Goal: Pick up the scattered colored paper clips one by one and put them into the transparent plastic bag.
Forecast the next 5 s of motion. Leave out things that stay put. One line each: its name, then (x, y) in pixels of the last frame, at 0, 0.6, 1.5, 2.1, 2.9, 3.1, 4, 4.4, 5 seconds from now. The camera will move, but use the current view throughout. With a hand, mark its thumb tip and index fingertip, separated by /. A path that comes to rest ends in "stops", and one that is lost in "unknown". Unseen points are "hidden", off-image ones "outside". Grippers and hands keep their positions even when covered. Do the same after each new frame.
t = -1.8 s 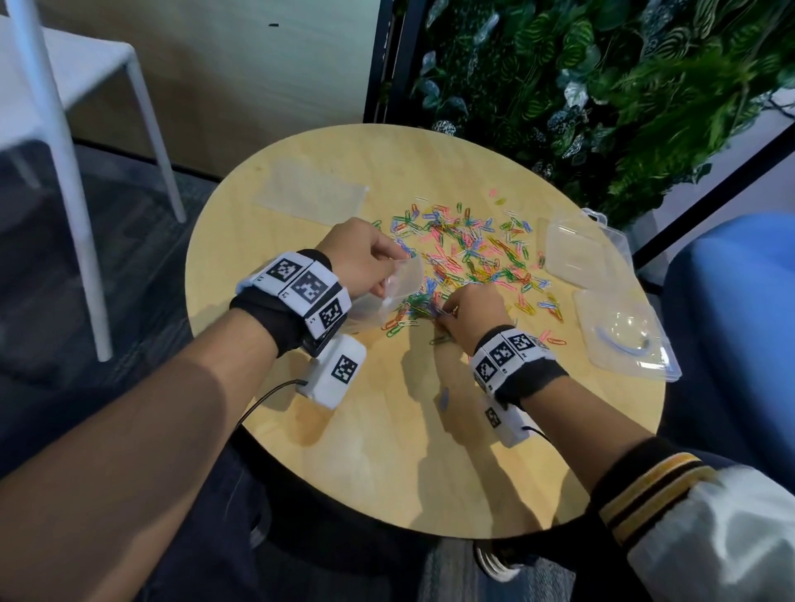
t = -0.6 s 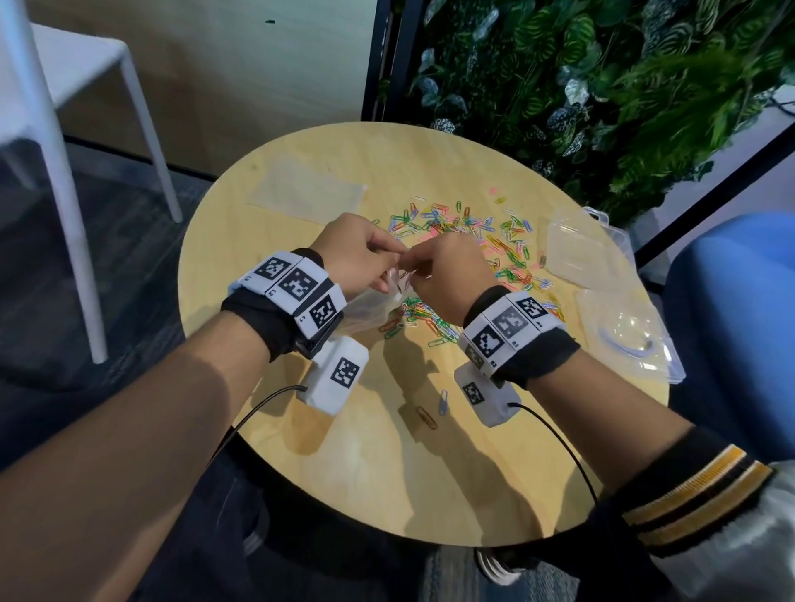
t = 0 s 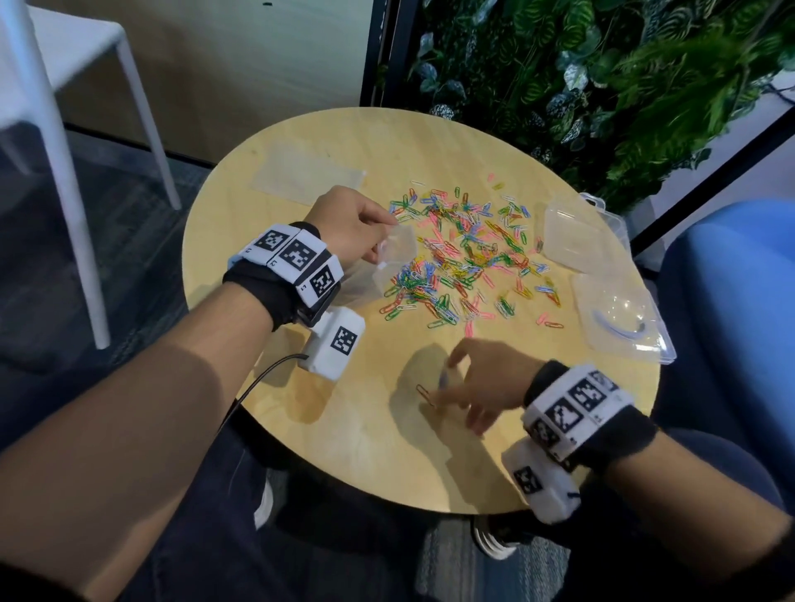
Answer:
transparent plastic bag: (379, 266) (369, 240) (375, 250) (367, 273) (370, 273) (370, 275) (328, 220) (342, 234) (356, 244)
bunch of colored paper clips: hidden hidden (439, 269) (396, 226) (391, 253) hidden hidden hidden hidden
left hand: (382, 225)/(396, 223) (359, 192)/(379, 188) (371, 211)/(395, 207) (382, 221)/(395, 219) (382, 213)/(400, 211) (381, 215)/(399, 211) (321, 160)/(339, 145) (338, 187)/(358, 177) (364, 209)/(378, 200)
right hand: (430, 396)/(448, 370) (400, 308)/(431, 275) (446, 265)/(445, 269) (403, 237)/(401, 238) (401, 253)/(394, 244) (402, 246)/(394, 252) (360, 327)/(343, 296) (412, 289)/(405, 265) (454, 265)/(454, 268)

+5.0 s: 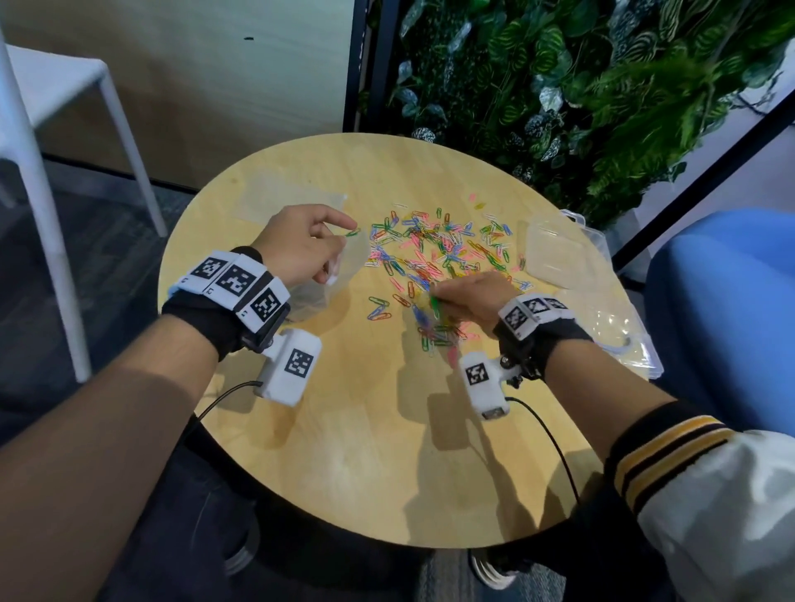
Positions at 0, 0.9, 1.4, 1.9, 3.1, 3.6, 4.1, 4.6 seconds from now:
transparent plastic bag: (333, 271) (345, 296) (352, 302) (332, 301) (290, 250) (354, 287) (351, 295) (347, 300)
bunch of colored paper clips: (434, 302) (372, 264) hidden hidden hidden hidden hidden hidden
bunch of colored paper clips: hidden hidden hidden hidden (364, 286) (414, 245) (367, 257) (371, 268)
left hand: (339, 235)/(353, 227) (357, 240)/(365, 221) (371, 241)/(380, 223) (324, 238)/(345, 220) (279, 200)/(303, 193) (359, 262)/(357, 256) (358, 250)/(360, 254) (365, 252)/(365, 258)
right hand: (434, 288)/(435, 290) (376, 272)/(370, 260) (380, 254)/(375, 261) (360, 255)/(345, 256) (382, 288)/(374, 292) (417, 249)/(419, 244) (375, 257)/(376, 252) (370, 266)/(366, 266)

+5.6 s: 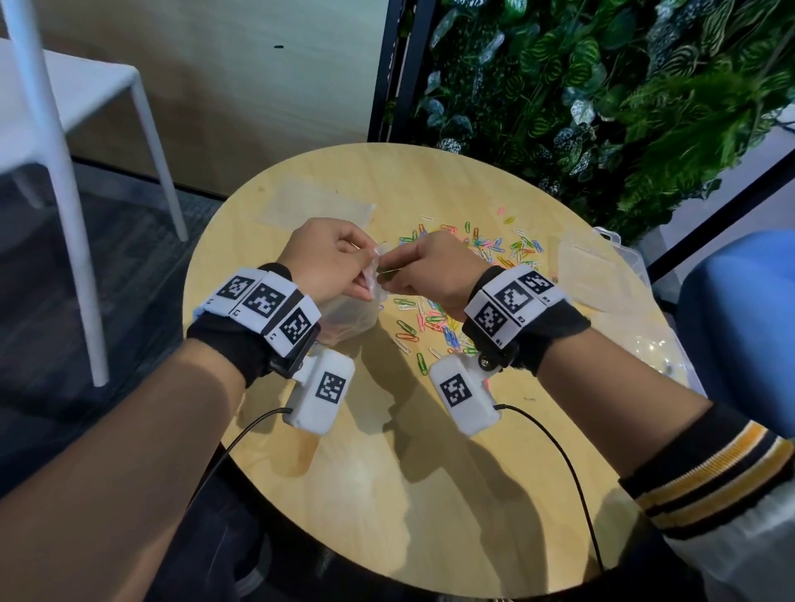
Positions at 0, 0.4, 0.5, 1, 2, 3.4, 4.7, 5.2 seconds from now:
transparent plastic bag: (353, 310) (292, 275) (280, 268) (288, 259) (391, 306) (394, 332) (384, 288) (426, 307)
bunch of colored paper clips: hidden hidden hidden hidden hidden hidden (487, 369) (493, 285)
left hand: (376, 251)/(377, 256) (269, 205)/(276, 210) (267, 203)/(274, 207) (280, 210)/(287, 217) (402, 268)/(400, 275) (412, 276)/(419, 277) (382, 253)/(393, 257) (421, 281)/(433, 283)
right hand: (391, 288)/(372, 276) (362, 212)/(343, 214) (342, 240)/(332, 236) (346, 315)/(348, 274) (451, 266)/(445, 257) (427, 301)/(414, 308) (494, 363)/(492, 366) (508, 279)/(495, 277)

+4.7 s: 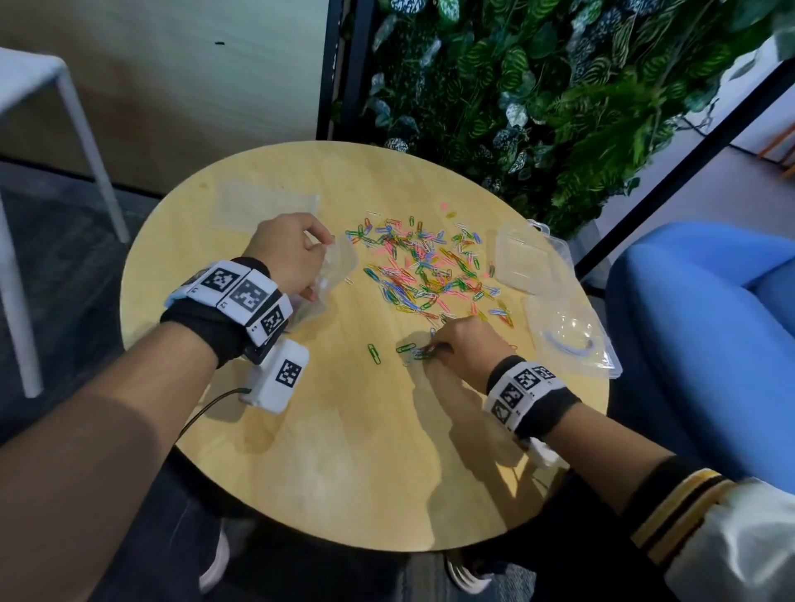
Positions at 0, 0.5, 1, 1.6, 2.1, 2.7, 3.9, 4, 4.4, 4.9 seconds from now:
transparent plastic bag: (324, 276) (366, 293) (348, 315) (349, 317) (340, 310) (326, 285) (353, 297) (360, 300) (361, 320) (363, 318)
bunch of colored paper clips: (429, 350) (425, 270) (374, 279) hidden hidden hidden hidden hidden hidden hidden
bunch of colored paper clips: hidden hidden hidden hidden hidden hidden (432, 295) (416, 283) (383, 290) hidden
left hand: (320, 243)/(331, 247) (359, 269)/(371, 270) (368, 264)/(374, 268) (374, 268)/(382, 258) (352, 260)/(364, 265) (316, 235)/(334, 236) (361, 261)/(367, 267) (366, 265)/(373, 271) (378, 269)/(388, 272) (373, 272)/(388, 276)
right hand: (434, 344)/(433, 347) (437, 263)/(428, 263) (385, 277)/(377, 274) (373, 297)/(373, 282) (372, 265)/(362, 253) (357, 401)/(340, 376) (430, 294)/(429, 293) (414, 279)/(411, 274) (392, 296)/(383, 288) (400, 300)/(390, 296)

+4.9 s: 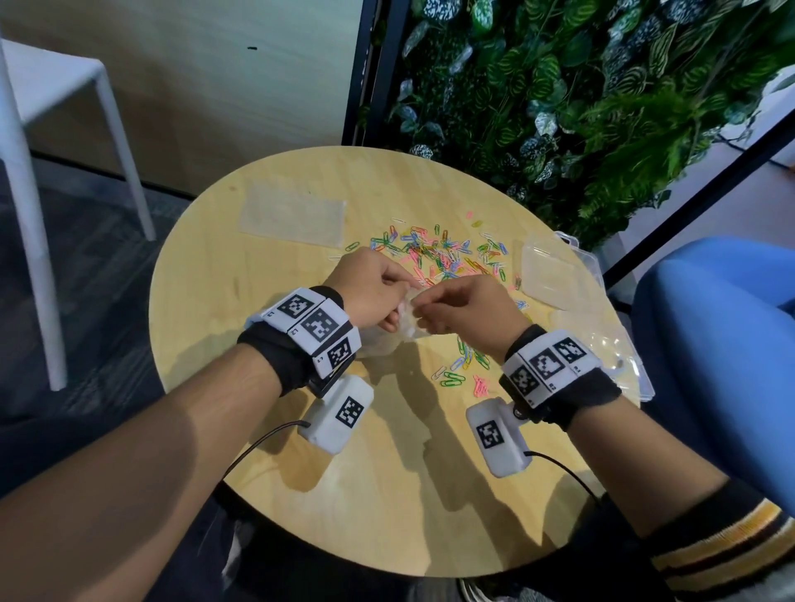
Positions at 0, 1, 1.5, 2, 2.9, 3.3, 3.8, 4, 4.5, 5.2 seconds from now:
transparent plastic bag: (390, 329) (386, 314) (402, 317) (405, 328) (416, 323) (409, 312) (399, 313) (398, 313) (409, 312) (408, 330)
bunch of colored paper clips: hidden (446, 308) (479, 329) (431, 314) hidden hidden hidden hidden hidden hidden
bunch of colored paper clips: hidden hidden hidden hidden hidden hidden (459, 316) (464, 318) (465, 277) hidden
left hand: (403, 283)/(418, 287) (384, 272)/(402, 275) (403, 285)/(413, 291) (410, 290)/(423, 298) (425, 298)/(431, 302) (412, 285)/(420, 292) (414, 278)/(420, 287) (417, 277)/(419, 285) (420, 282)/(426, 289) (423, 277)/(438, 284)
right hand: (429, 313)/(419, 308) (444, 311)/(450, 313) (489, 323)/(488, 326) (441, 308)/(430, 305) (462, 295)/(449, 289) (460, 320)/(501, 308) (456, 316)/(476, 314) (483, 320)/(479, 323) (471, 268)/(465, 266) (433, 301)/(431, 316)

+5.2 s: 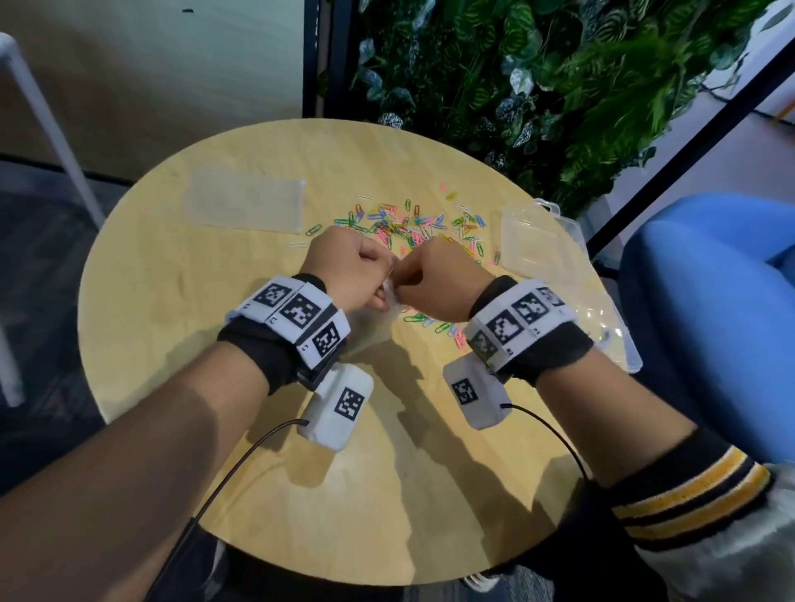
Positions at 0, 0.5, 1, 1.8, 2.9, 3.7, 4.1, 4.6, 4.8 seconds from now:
transparent plastic bag: (373, 320) (371, 292) (371, 293) (374, 294) (378, 323) (381, 302) (384, 303) (361, 308) (356, 306)
bunch of colored paper clips: hidden (466, 255) (433, 264) (446, 275) hidden hidden hidden hidden hidden
bunch of colored paper clips: hidden hidden hidden hidden hidden hidden (446, 312) (418, 303) (420, 298)
left hand: (385, 261)/(401, 268) (380, 241)/(388, 244) (375, 245)/(383, 248) (375, 247)/(383, 252) (390, 261)/(402, 269) (373, 258)/(390, 263) (377, 260)/(396, 263) (361, 260)/(377, 263) (356, 257)/(370, 262)
right hand: (399, 287)/(396, 304) (458, 271)/(476, 247) (434, 256)/(459, 255) (450, 274)/(456, 277) (405, 289)/(399, 305) (459, 278)/(459, 267) (462, 296)/(471, 295) (436, 294)/(430, 299) (436, 290)/(435, 295)

